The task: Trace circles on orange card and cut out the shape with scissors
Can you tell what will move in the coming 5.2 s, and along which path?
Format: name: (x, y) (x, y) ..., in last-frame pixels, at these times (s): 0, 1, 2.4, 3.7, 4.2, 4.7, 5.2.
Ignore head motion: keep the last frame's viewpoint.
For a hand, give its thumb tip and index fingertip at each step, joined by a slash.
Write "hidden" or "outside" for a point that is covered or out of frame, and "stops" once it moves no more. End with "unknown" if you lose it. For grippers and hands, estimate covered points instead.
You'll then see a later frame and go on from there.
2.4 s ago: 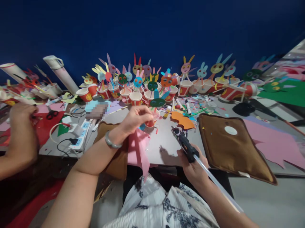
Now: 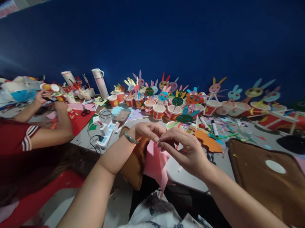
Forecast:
red paper cup with green rabbit face and blue ears: (173, 126) (173, 126) (173, 131) (169, 133) (169, 131) stops
left hand: (161, 142)/(161, 145) (166, 127)/(167, 122) (172, 128)/(169, 128) (167, 133)/(167, 135) stops
right hand: (160, 142)/(159, 144) (183, 136)/(181, 137) (178, 141)/(177, 143) (178, 142)/(178, 144) (169, 141)/(167, 143) (169, 138)/(167, 138) (166, 137)/(168, 138)

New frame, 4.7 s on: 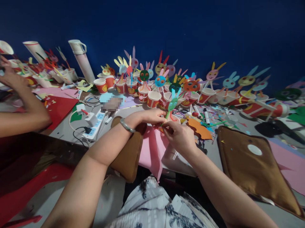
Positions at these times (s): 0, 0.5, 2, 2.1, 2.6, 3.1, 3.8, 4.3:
red paper cup with green rabbit face and blue ears: (172, 119) (172, 119) (172, 125) stops
right hand: (165, 128)/(164, 128) (162, 126)/(164, 127) (158, 139)/(158, 126) (157, 139)/(158, 126) (157, 138)/(159, 126) (157, 138)/(158, 127) (158, 139)/(159, 126) (171, 130)/(187, 111)

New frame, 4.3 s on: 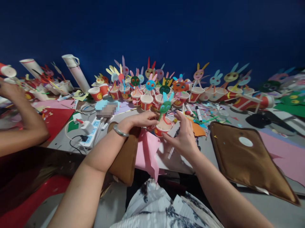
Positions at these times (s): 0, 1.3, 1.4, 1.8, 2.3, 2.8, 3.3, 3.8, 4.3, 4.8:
red paper cup with green rabbit face and blue ears: (163, 126) (164, 121) (164, 121) (161, 120) (159, 120) stops
left hand: (159, 124)/(156, 126) (157, 122)/(155, 121) (156, 122)/(154, 121) (154, 120)/(152, 119) (153, 120)/(150, 119) (158, 127)/(159, 111) (159, 124)/(159, 113) stops
right hand: (162, 130)/(175, 111) (162, 124)/(176, 103) (161, 124)/(174, 103) (158, 123)/(170, 103) (158, 121)/(163, 109) (162, 111)/(161, 108) (160, 111)/(159, 109) (160, 110)/(160, 110) (159, 107)/(159, 107) (157, 105)/(160, 107)

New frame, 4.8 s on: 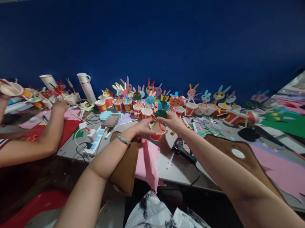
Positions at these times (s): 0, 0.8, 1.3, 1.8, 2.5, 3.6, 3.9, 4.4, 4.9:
red paper cup with green rabbit face and blue ears: (158, 129) (149, 119) stops
left hand: (158, 134)/(158, 125) (149, 124)/(148, 115) (149, 125)/(148, 114) unknown
right hand: (156, 117)/(159, 119) (192, 142)/(191, 138) (204, 168)/(203, 167) (178, 173)/(177, 173) (175, 171)/(174, 172) (175, 171)/(174, 171) (175, 170)/(174, 170) (156, 122)/(157, 120) (153, 119)/(154, 121)

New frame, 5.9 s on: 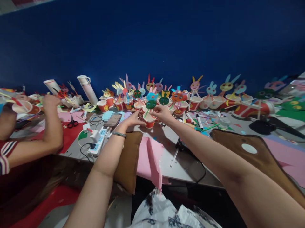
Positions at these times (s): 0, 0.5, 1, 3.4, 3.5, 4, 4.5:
red paper cup with green rabbit face and blue ears: (150, 118) (148, 118) (147, 118) hidden (135, 115) (145, 116) hidden
black hot glue gun: (182, 146) (182, 146) (182, 146) (240, 138) (239, 140) (194, 149) (181, 144)
right hand: (149, 112)/(151, 111) (145, 111)/(146, 113) (150, 114)/(150, 112) (236, 144)/(238, 144) (235, 147)/(236, 146) (199, 159)/(195, 157) (184, 152)/(182, 150)

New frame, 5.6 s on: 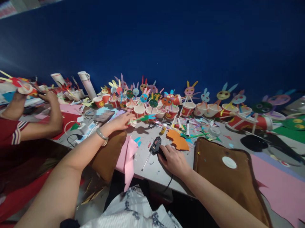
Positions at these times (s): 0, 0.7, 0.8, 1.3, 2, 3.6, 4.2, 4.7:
red paper cup with green rabbit face and blue ears: (134, 120) (125, 113) (127, 114) (126, 115) (120, 111) (119, 107) stops
left hand: (128, 125)/(135, 117) (127, 120)/(124, 104) (128, 120)/(126, 105) (127, 122)/(124, 106) (123, 113)/(119, 104) unknown

